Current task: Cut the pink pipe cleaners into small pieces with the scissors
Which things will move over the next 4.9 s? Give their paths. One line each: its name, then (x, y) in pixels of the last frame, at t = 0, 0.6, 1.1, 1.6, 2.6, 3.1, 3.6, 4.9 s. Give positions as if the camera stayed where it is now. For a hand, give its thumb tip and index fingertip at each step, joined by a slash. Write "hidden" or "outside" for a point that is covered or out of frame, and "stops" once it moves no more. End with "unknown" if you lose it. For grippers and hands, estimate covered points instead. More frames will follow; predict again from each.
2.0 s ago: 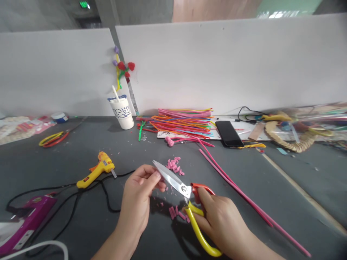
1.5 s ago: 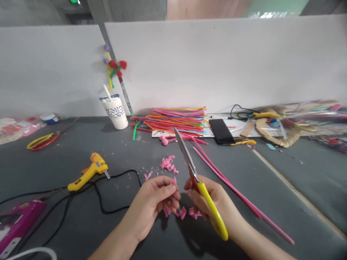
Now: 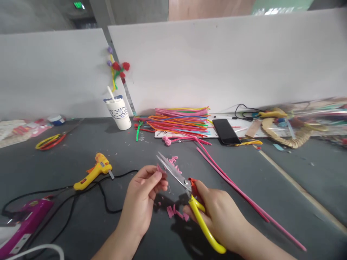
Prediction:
scissors with yellow and red handles: (190, 194) (185, 197) (186, 198) (186, 198) (201, 180) (202, 158) (203, 167) (196, 180)
short pink pipe cleaner piece: (159, 169) (153, 167) (153, 166) (153, 166) (188, 195) (186, 165) stops
short pink pipe cleaner piece: hidden hidden hidden hidden hidden (187, 214) (188, 216) (188, 188)
left hand: (162, 173)/(161, 172) (157, 171)/(158, 171) (157, 170)/(158, 169) (157, 169)/(158, 169) (185, 194)/(184, 202) (170, 186)/(174, 186) (185, 210)/(186, 216) (187, 187)/(186, 194)
right hand: (187, 205)/(196, 202) (180, 208)/(190, 202) (184, 207)/(193, 207) (182, 208)/(197, 210) (190, 193)/(193, 194) (196, 172)/(194, 169) (198, 180)/(199, 180) (191, 192)/(193, 193)

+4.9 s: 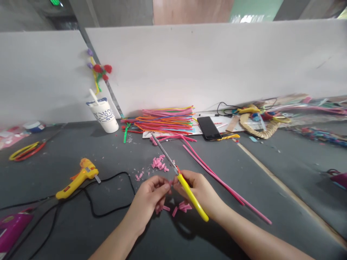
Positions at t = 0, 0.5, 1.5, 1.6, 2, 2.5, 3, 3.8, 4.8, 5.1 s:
scissors with yellow and red handles: (179, 175) (176, 178) (175, 162) (180, 165) (174, 182) (172, 184) stops
short pink pipe cleaner piece: (171, 183) (172, 188) (156, 163) (157, 165) (147, 162) (141, 160) stops
left hand: (171, 183)/(171, 189) (176, 190)/(174, 191) (156, 161)/(155, 162) (158, 165)/(156, 165) (150, 165)/(150, 165) (144, 163)/(145, 162) (144, 163)/(145, 164) (143, 163)/(145, 163) stops
right hand: (174, 186)/(176, 188) (174, 188)/(180, 190) (171, 169)/(179, 177) (173, 171)/(180, 179) (173, 188)/(179, 186) (171, 191)/(177, 184) (170, 193)/(176, 185) (172, 192)/(179, 185) (171, 194)/(181, 190) (172, 194)/(182, 192)

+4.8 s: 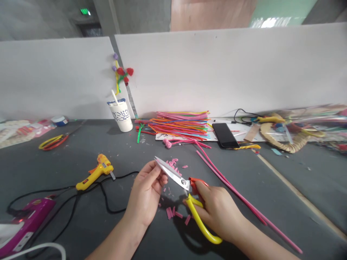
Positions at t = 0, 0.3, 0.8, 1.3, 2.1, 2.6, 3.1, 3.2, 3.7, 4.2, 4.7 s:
scissors with yellow and red handles: (188, 192) (188, 193) (201, 180) (202, 180) (188, 190) (188, 192) (189, 192) (189, 192) (190, 193) (207, 177) (201, 180)
short pink pipe cleaner piece: (159, 163) (159, 163) (181, 177) (192, 195) (165, 167) (159, 165) (159, 165) (159, 165) (159, 166) (191, 193) (193, 197)
left hand: (162, 166)/(163, 164) (162, 166)/(163, 163) (182, 182)/(183, 186) (194, 198)/(194, 201) (166, 170)/(166, 169) (162, 168)/(164, 169) (162, 169)/(164, 168) (162, 169)/(164, 168) (162, 169)/(164, 167) (194, 197)/(193, 201) (198, 199)/(194, 202)
right hand: (186, 200)/(195, 198) (186, 201)/(197, 200) (193, 188)/(194, 192) (192, 194)/(194, 196) (189, 200)/(192, 192) (189, 200)/(193, 194) (189, 201)/(196, 198) (189, 200)/(196, 199) (189, 199)/(199, 201) (195, 189)/(195, 193) (195, 193)/(199, 196)

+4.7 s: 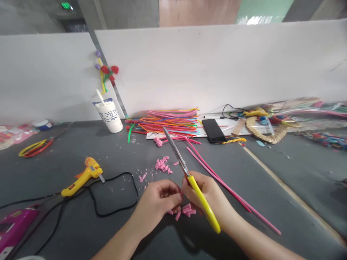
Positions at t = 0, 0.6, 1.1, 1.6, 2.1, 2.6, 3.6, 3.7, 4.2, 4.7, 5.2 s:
scissors with yellow and red handles: (189, 176) (178, 186) (177, 188) (177, 188) (178, 188) (178, 189) (177, 189) (177, 188) (194, 172) (188, 178) (179, 184)
short pink pipe cleaner piece: (181, 193) (147, 163) (146, 163) (145, 163) (145, 163) (144, 163) (145, 163) (146, 163) (180, 189) (174, 182) (148, 162)
left hand: (185, 195)/(181, 198) (149, 166)/(151, 166) (148, 166)/(150, 166) (147, 166)/(149, 164) (148, 167)/(150, 165) (148, 167)/(150, 167) (147, 165)/(150, 165) (147, 165)/(150, 165) (181, 192)/(182, 198) (175, 184)/(174, 185) (151, 166)/(152, 168)
right hand: (183, 189)/(187, 192) (174, 198)/(181, 187) (173, 197)/(183, 190) (175, 196)/(184, 192) (173, 198)/(184, 194) (174, 198)/(183, 191) (174, 196)/(186, 197) (175, 195)/(187, 197) (181, 185)/(183, 188) (181, 191)/(190, 191) (175, 196)/(181, 184)

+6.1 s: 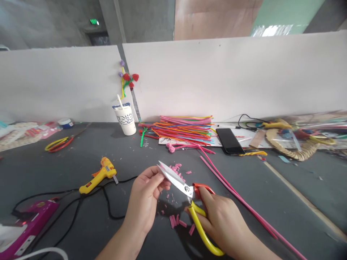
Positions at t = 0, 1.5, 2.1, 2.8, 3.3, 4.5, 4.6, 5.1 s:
scissors with yellow and red handles: (191, 199) (205, 189) (216, 179) (193, 199) (193, 199) (199, 193) (201, 192) (204, 188)
short pink pipe cleaner piece: (162, 169) (180, 183) (193, 198) (162, 169) (161, 169) (166, 171) (171, 175) (197, 205)
left hand: (164, 171)/(167, 174) (182, 185)/(181, 187) (195, 200)/(193, 204) (163, 171)/(165, 171) (163, 172)/(165, 171) (167, 173)/(168, 173) (173, 178)/(174, 179) (197, 206)/(197, 208)
right hand: (188, 208)/(198, 204) (194, 196)/(200, 202) (201, 193)/(208, 198) (192, 207)/(199, 203) (192, 207)/(201, 205) (192, 202)/(204, 208) (193, 200)/(202, 206) (198, 204)/(204, 206)

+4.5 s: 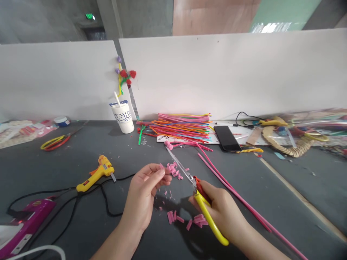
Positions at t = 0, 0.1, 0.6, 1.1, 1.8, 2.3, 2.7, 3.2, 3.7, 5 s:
scissors with yellow and red handles: (196, 189) (198, 188) (202, 185) (209, 177) (203, 182) (195, 174) (202, 168) (200, 174) (199, 184) (191, 192)
short pink pipe cleaner piece: (163, 168) (168, 172) (194, 201) (197, 194) (193, 197) (187, 183) hidden hidden hidden hidden
short pink pipe cleaner piece: (180, 219) (180, 219) (180, 219) (180, 219) (180, 219) (180, 219) (180, 219) (189, 206) (191, 199) (160, 165)
left hand: (164, 170)/(165, 170) (171, 174)/(171, 176) (194, 201)/(194, 204) (190, 193)/(188, 211) (195, 199)/(192, 206) (180, 184)/(176, 196) (172, 199)/(179, 197) (187, 205)/(189, 210) (195, 201)/(191, 200) (163, 169)/(164, 168)
right hand: (189, 198)/(201, 204) (190, 196)/(199, 202) (195, 200)/(200, 201) (199, 194)/(201, 194) (197, 197)/(199, 198) (191, 186)/(194, 189) (196, 182)/(204, 187) (195, 187)/(199, 191) (195, 198)/(201, 200) (190, 199)/(194, 191)

